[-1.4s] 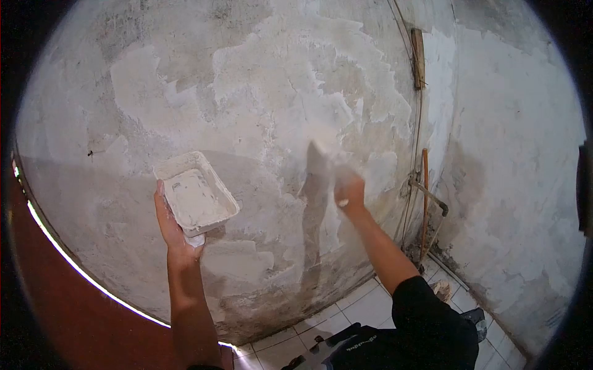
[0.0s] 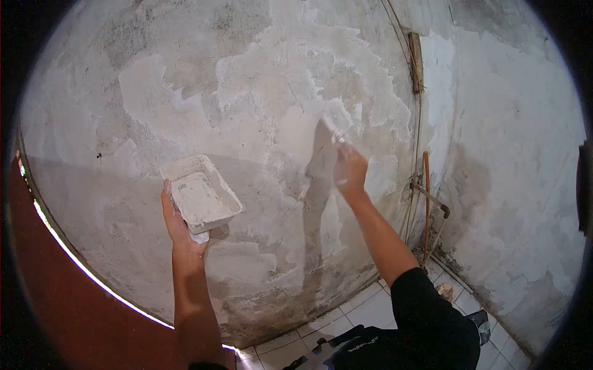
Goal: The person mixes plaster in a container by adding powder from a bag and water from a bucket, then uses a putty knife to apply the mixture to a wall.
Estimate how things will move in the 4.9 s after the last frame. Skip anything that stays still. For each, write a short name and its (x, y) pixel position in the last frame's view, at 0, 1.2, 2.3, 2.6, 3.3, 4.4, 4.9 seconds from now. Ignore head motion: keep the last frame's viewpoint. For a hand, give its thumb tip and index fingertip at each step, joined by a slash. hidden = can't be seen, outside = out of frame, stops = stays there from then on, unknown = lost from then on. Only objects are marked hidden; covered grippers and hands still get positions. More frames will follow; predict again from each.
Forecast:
plaster-coated putty knife: (335, 137) (315, 176) (281, 193) (321, 163) (338, 144) (284, 214) (280, 217)
right hand: (339, 159)/(337, 146) (325, 194)/(322, 186) (285, 218)/(280, 206) (321, 183)/(321, 178) (330, 166)/(330, 158) (295, 237)/(290, 227) (289, 235)/(281, 227)

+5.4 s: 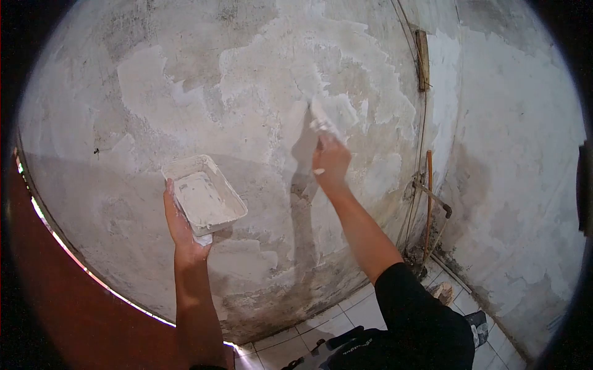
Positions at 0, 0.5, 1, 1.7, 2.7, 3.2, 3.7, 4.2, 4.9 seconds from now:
plaster-coated putty knife: (321, 121) (322, 133) (282, 195) (277, 206) (331, 116) (284, 194) (279, 217) (288, 194) (283, 228)
right hand: (320, 145)/(320, 136) (327, 154)/(324, 146) (292, 211)/(286, 205) (283, 226)/(277, 217) (327, 141)/(326, 132) (295, 216)/(288, 207) (292, 231)/(282, 219) (295, 217)/(289, 206) (295, 246)/(281, 234)

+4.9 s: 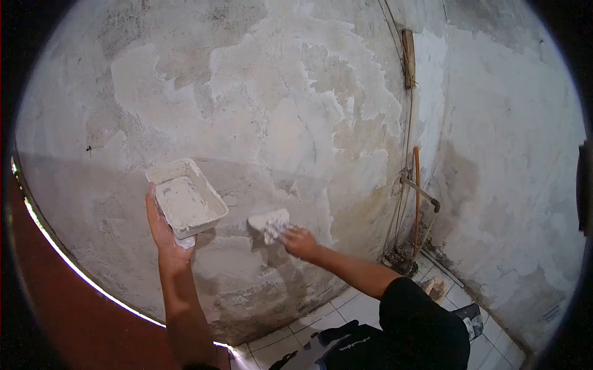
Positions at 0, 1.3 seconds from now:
plaster-coated putty knife: (271, 225) (274, 210)
right hand: (284, 243)/(270, 231) (285, 228)/(282, 224)

